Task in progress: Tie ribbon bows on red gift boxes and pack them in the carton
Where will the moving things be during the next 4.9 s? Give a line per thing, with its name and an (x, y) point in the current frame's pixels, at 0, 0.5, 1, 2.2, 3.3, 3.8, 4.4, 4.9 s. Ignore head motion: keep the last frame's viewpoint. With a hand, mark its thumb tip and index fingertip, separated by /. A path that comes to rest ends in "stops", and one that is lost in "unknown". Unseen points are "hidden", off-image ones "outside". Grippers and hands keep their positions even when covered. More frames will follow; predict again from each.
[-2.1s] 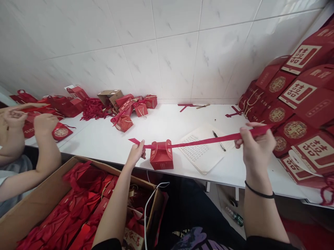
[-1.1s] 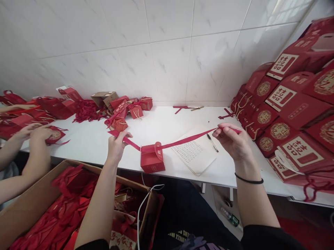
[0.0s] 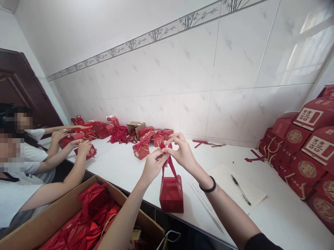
red satin ribbon: (167, 156) (167, 155) (166, 162) (170, 165) (171, 184) (171, 184) (173, 186) (174, 188)
left hand: (170, 154)/(169, 158) (167, 151)/(168, 153) (168, 147)/(168, 150) (152, 157)/(152, 158) (137, 183)/(135, 178) (163, 183)/(157, 191) (162, 187)/(156, 193) (166, 190)/(159, 196)
right hand: (163, 146)/(168, 144) (168, 147)/(172, 152) (171, 172)/(167, 176) (187, 160)/(189, 153) (213, 189)/(214, 181) (181, 183)/(184, 192) (182, 183)/(188, 191) (178, 180)/(178, 185)

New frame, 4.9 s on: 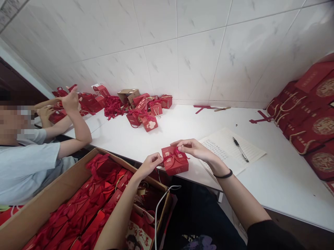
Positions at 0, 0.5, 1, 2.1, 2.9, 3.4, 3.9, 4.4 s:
left hand: (164, 157)/(158, 162) (165, 158)/(164, 158) (169, 152)/(172, 154) (173, 154)/(175, 155) (170, 151)/(176, 151) (165, 151)/(170, 156) (168, 160)/(168, 160) (169, 163)/(169, 164)
right hand: (177, 149)/(176, 152) (173, 151)/(168, 153) (173, 152)/(171, 152) (175, 150)/(176, 150) (177, 156)/(176, 157) (185, 152)/(181, 155) (181, 158)/(188, 166) (178, 155)/(182, 160)

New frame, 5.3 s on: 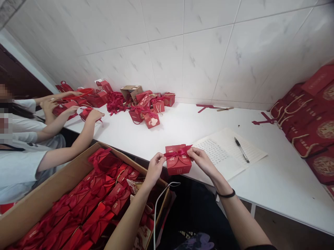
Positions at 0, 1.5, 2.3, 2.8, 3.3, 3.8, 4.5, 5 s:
left hand: (165, 157)/(163, 161) (169, 155)/(167, 158) (174, 156)/(177, 157) (174, 157)/(176, 158) (175, 157)/(176, 158) (163, 152)/(162, 148) (163, 142)/(163, 141) (169, 156)/(163, 164)
right hand: (187, 150)/(191, 157) (174, 148)/(170, 147) (189, 156)/(193, 164) (179, 138)/(180, 142) (187, 138)/(189, 142) (183, 155)/(192, 164) stops

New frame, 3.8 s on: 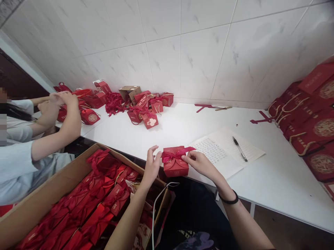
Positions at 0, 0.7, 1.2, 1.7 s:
left hand: (161, 152)/(161, 148) (161, 143)/(161, 141) (167, 156)/(162, 164) (173, 159)/(166, 166)

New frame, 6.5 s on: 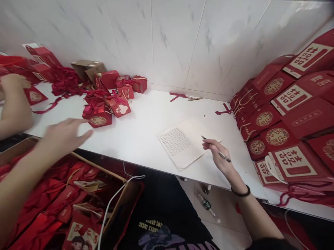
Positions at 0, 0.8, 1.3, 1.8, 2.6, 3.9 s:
black and clear pen: (216, 149) (211, 136) (198, 143) (198, 146) (199, 146) (215, 136)
left hand: (108, 129)/(105, 124) (188, 131)/(184, 130) (192, 130)/(187, 128) (191, 130)/(188, 128) (191, 130)/(188, 128) (182, 122)/(180, 127)
right hand: (209, 144)/(205, 142) (196, 129)/(199, 133) (180, 143)/(188, 147) (181, 147)/(188, 151) (182, 148)/(189, 151) (203, 125)/(199, 131)

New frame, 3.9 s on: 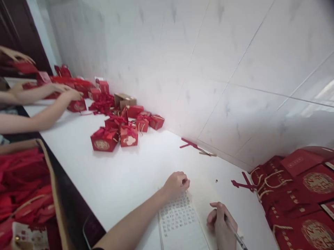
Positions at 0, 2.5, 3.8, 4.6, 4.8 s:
black and clear pen: (233, 231) hidden (201, 231) (203, 238) (203, 239)
red gift box with cream flower picture: (129, 136) outside hidden hidden hidden

